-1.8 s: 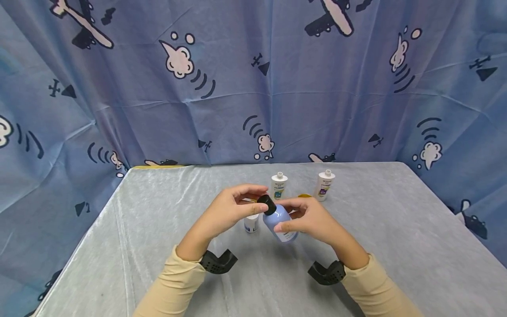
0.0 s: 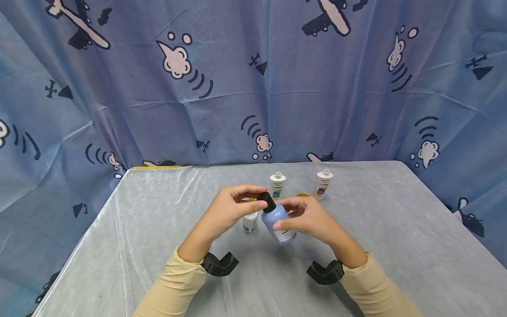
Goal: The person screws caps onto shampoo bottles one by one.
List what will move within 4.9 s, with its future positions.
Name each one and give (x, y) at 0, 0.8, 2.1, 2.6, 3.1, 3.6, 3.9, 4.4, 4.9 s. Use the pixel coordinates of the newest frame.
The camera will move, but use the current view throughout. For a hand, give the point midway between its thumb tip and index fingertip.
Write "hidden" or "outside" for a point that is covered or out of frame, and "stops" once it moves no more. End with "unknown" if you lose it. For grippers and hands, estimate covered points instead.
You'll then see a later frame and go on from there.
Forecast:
light blue bottle: (278, 224) (278, 224) (272, 221) (264, 213) (255, 206) (242, 192) (236, 185) (225, 183) (219, 187)
black bottle cap: (267, 203) (266, 204) (264, 200) (254, 191) (244, 184) (231, 172) (227, 165) (218, 165) (213, 171)
left hand: (276, 198) (278, 199) (276, 195) (265, 186) (253, 178) (243, 166) (239, 160) (231, 160) (227, 166)

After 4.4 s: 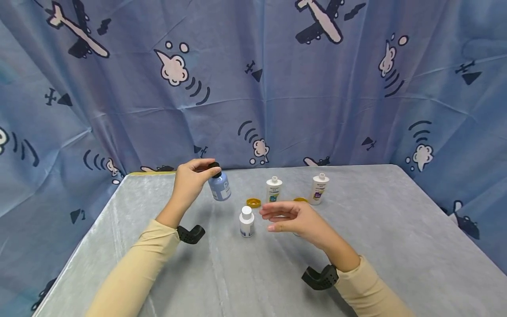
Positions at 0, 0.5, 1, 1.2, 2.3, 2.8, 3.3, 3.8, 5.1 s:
light blue bottle: (219, 186) (215, 190) (213, 196) stops
black bottle cap: (215, 169) (210, 175) (209, 181) (210, 183) stops
left hand: (227, 164) (224, 170) (223, 177) (223, 179) (224, 181) (242, 177) (257, 184) (265, 192) (266, 202)
right hand: (274, 216) (274, 218) (273, 219) (273, 219) (274, 215) (285, 198) (294, 181) (291, 178) (285, 184)

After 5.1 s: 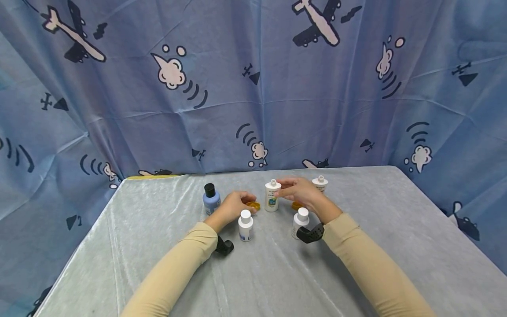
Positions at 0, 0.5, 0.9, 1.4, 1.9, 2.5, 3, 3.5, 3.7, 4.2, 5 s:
white shampoo bottle with teal label: (272, 195) (272, 196) (273, 192) (277, 185) (277, 196) (279, 206) (283, 213) (285, 220) (285, 220) (285, 222) (286, 225)
gold bottle cap: (253, 206) (253, 207) (253, 202) (250, 194) (251, 191) (254, 195) (256, 199) (256, 204) stops
left hand: (265, 204) (265, 206) (264, 202) (262, 194) (262, 191) (264, 195) (266, 199) (266, 203) stops
right hand: (284, 187) (281, 189) (283, 185) (286, 179) (285, 189) (286, 198) (288, 201) (286, 208) (287, 209) (285, 210) (284, 216)

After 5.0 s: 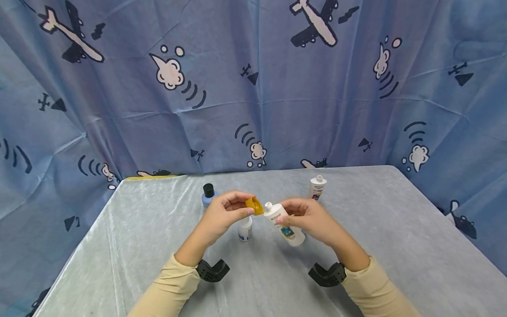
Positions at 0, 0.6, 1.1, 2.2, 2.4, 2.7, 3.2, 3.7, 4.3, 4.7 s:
white shampoo bottle with teal label: (284, 225) (284, 228) (283, 232) (282, 237) (283, 238) (283, 238) (283, 234) stops
gold bottle cap: (254, 206) (255, 207) (258, 211) (262, 220) (263, 221) (264, 221) (264, 216) stops
left hand: (263, 204) (264, 204) (267, 208) (271, 216) (272, 217) (273, 218) (269, 207) (270, 210) (274, 213) (273, 213)
right hand: (283, 216) (281, 219) (279, 223) (277, 229) (277, 229) (277, 229) (278, 224) stops

